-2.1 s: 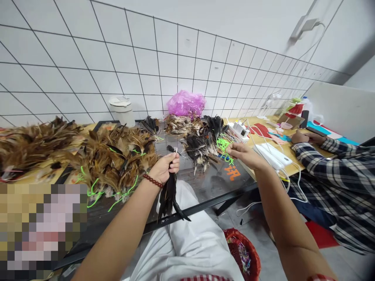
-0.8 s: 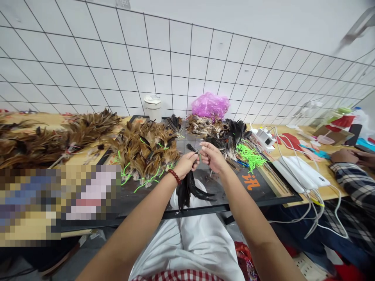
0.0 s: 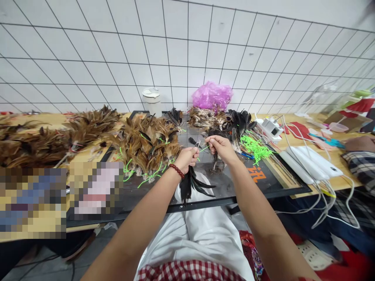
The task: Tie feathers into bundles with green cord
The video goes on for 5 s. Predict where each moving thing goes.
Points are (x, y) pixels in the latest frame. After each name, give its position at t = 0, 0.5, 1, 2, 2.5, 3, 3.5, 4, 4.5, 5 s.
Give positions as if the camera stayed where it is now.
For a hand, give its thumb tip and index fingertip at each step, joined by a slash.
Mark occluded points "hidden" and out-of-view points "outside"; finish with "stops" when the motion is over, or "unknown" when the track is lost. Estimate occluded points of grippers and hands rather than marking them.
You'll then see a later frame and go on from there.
bundle of long black feathers: (190, 180) (187, 189) (188, 188) (191, 183) (191, 178) (193, 176) (193, 176) (194, 174) (201, 157) (193, 163)
short green cord: (203, 149) (210, 159) (210, 161) (208, 161) (198, 151) (200, 143) (199, 146) (200, 143) (210, 140) (199, 138)
left hand: (200, 149)/(198, 152) (213, 166)/(209, 171) (217, 167)/(210, 173) (210, 154)/(204, 160) (201, 145)/(199, 149) (198, 143)/(197, 145) (201, 143)/(199, 147) (201, 142)/(200, 142) (213, 144)/(211, 141) (198, 136)/(197, 137)
right hand: (208, 139)/(206, 141) (205, 150)/(204, 153) (206, 146)/(203, 148) (203, 152)/(203, 153) (203, 149)/(202, 151) (206, 142)/(205, 143) (199, 147)/(198, 139) (202, 140)/(204, 146) (214, 135)/(213, 140) (215, 134)/(215, 138)

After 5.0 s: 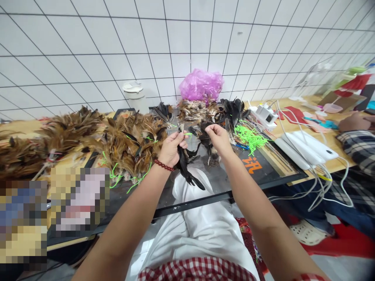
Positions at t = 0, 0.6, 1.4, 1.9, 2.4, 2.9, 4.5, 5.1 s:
bundle of long black feathers: (184, 162) (184, 164) (183, 164) (183, 165) (180, 169) (182, 168) (184, 169) (183, 160)
green cord: hidden hidden hidden (258, 104) (190, 123) (191, 135) (193, 138) (186, 136)
left hand: (187, 132)/(187, 133) (189, 135)/(188, 136) (186, 133)/(186, 134) (187, 133)/(187, 134) (190, 137)/(190, 139) (191, 136)/(191, 141) (193, 137)/(192, 138) (180, 131)/(181, 132)
right hand: (206, 128)/(207, 132) (192, 139)/(192, 129) (263, 129)/(257, 125) (255, 107)/(254, 108) (185, 127)/(186, 126) (194, 126)/(193, 130) (195, 136)/(197, 140) (191, 136)/(194, 139)

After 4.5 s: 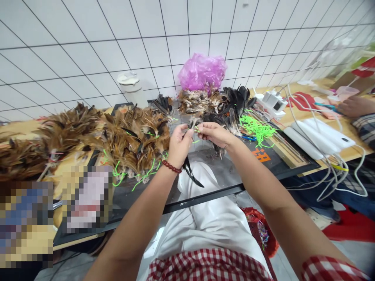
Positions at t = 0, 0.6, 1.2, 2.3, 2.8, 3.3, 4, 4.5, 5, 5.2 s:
bundle of long black feathers: (187, 164) (186, 155) (198, 144) (184, 131) (181, 132) (178, 126) (178, 124) (184, 126) (190, 124) (190, 124)
green cord: (196, 131) (188, 129) (189, 129) (196, 143) (190, 139) (186, 135) (186, 135) (192, 148) (190, 145) (191, 143)
left hand: (196, 129)/(194, 131) (181, 124)/(182, 125) (181, 123)/(183, 128) (198, 144)/(197, 146) (195, 140)/(195, 144) (191, 135)/(192, 139) (193, 139)/(191, 140) (188, 147)/(192, 138) (188, 143)/(192, 137) (187, 142)/(191, 136)
right hand: (197, 129)/(200, 133) (193, 129)/(197, 132) (203, 116)/(202, 123) (193, 132)/(196, 135) (190, 139)/(189, 140) (194, 138)/(195, 141) (192, 138)/(193, 141) (194, 142)/(187, 138) (192, 141)/(187, 142) (193, 141)/(190, 143)

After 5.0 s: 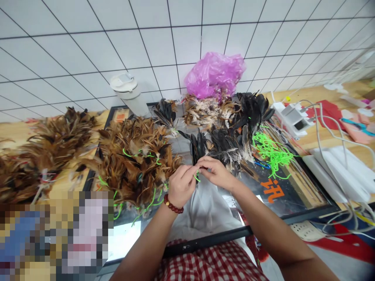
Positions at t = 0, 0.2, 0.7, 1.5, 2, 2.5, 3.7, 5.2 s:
bundle of long black feathers: (198, 148) (198, 149) (195, 149) (195, 148) (196, 147) (186, 144) (188, 147) (200, 144)
green cord: (197, 176) (197, 173) (198, 171) (197, 168) (198, 166) (195, 168) (197, 169) (199, 165)
left hand: (194, 173)/(200, 167) (194, 172)/(199, 165) (195, 172)/(200, 171) (195, 171)/(197, 170) (193, 169)/(194, 171) (192, 169)/(195, 177) (197, 170)/(195, 168) (193, 170)/(192, 174)
right hand: (199, 170)/(194, 171) (200, 170)/(197, 172) (203, 174)/(199, 170) (203, 165)/(204, 169) (206, 161)/(206, 164) (206, 163)/(205, 163) (202, 171)/(199, 171) (206, 161)/(204, 161)

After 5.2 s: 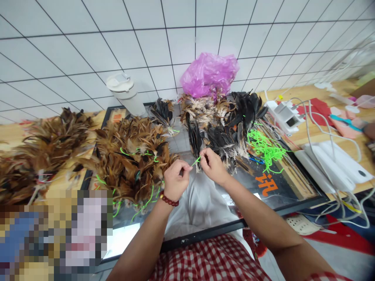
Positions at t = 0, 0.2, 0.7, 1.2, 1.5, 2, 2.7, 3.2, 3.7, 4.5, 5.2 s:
bundle of long black feathers: (196, 141) (194, 140) (192, 135) (166, 118) stops
green cord: (196, 162) (194, 161) (190, 165) (173, 136) stops
small bunch of black and brown feathers: hidden hidden hidden hidden hidden (194, 145) (180, 147) (191, 147) (186, 147) (185, 149) (197, 153)
left hand: (189, 167)/(189, 171) (192, 165)/(191, 164) (196, 166)/(190, 163) (194, 165)/(190, 159) (194, 164)/(191, 160) (193, 163)/(195, 162) (192, 162)/(191, 161) (201, 166)/(201, 167) (197, 164)/(196, 164) (195, 163)/(194, 163) (203, 167)/(202, 169)
right hand: (202, 157)/(201, 158) (200, 158)/(198, 159) (190, 155)/(198, 159) (184, 127)/(184, 122) (215, 149)/(212, 147) (204, 165)/(195, 162) (223, 149)/(219, 149) (204, 157)/(207, 161) (207, 163)/(214, 162) (211, 156)/(215, 161) (213, 153)/(216, 152)

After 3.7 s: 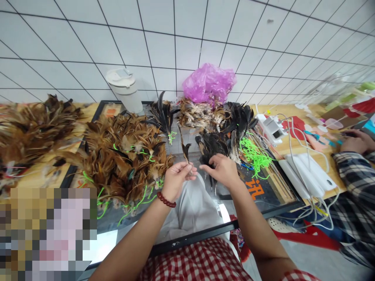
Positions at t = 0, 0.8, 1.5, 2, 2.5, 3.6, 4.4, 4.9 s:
small bunch of black and brown feathers: (185, 148) (183, 150) (195, 155) (198, 155) (187, 149) (191, 153) (176, 143) (190, 147)
left hand: (194, 166)/(193, 166) (193, 164)/(190, 164) (199, 169)/(198, 171) (201, 173)/(199, 177) (195, 165)/(193, 167) (200, 169)/(193, 173) (188, 163)/(187, 163) (197, 167)/(194, 170)
right hand: (202, 166)/(209, 165) (207, 159)/(210, 164) (210, 156)/(212, 155) (201, 167)/(197, 170) (205, 166)/(197, 164) (209, 166)/(205, 167) (193, 152)/(192, 152) (198, 164)/(194, 165)

